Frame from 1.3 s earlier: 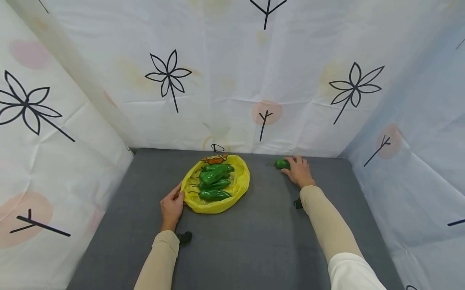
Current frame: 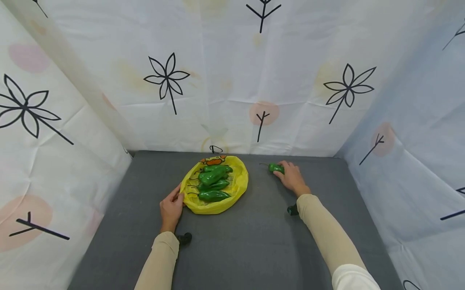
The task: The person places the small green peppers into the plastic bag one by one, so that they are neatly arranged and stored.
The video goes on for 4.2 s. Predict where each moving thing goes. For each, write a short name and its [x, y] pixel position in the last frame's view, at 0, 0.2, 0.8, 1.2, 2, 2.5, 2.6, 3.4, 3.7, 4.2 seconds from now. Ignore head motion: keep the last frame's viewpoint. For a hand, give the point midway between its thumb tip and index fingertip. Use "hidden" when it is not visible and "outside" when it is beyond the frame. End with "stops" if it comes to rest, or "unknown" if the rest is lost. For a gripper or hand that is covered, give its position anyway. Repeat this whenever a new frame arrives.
small green pepper: [278, 168] [276, 167] [270, 164] [266, 163] [252, 162] [241, 167] [238, 167] [223, 173] [219, 176] [213, 181]
right hand: [276, 168] [275, 168] [268, 164] [264, 162] [251, 163] [239, 166] [237, 166] [221, 172] [218, 176] [212, 181]

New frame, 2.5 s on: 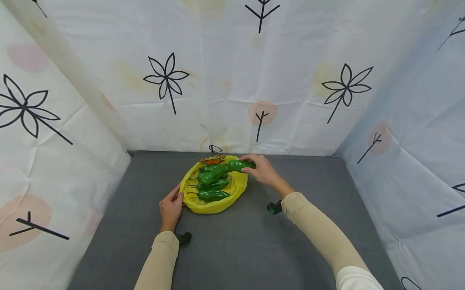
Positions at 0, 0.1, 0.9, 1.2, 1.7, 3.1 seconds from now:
small green pepper: [240, 166] [238, 166] [223, 172] [219, 175] [213, 180] [207, 188]
right hand: [239, 165] [237, 166] [221, 171] [217, 175] [212, 180] [205, 182]

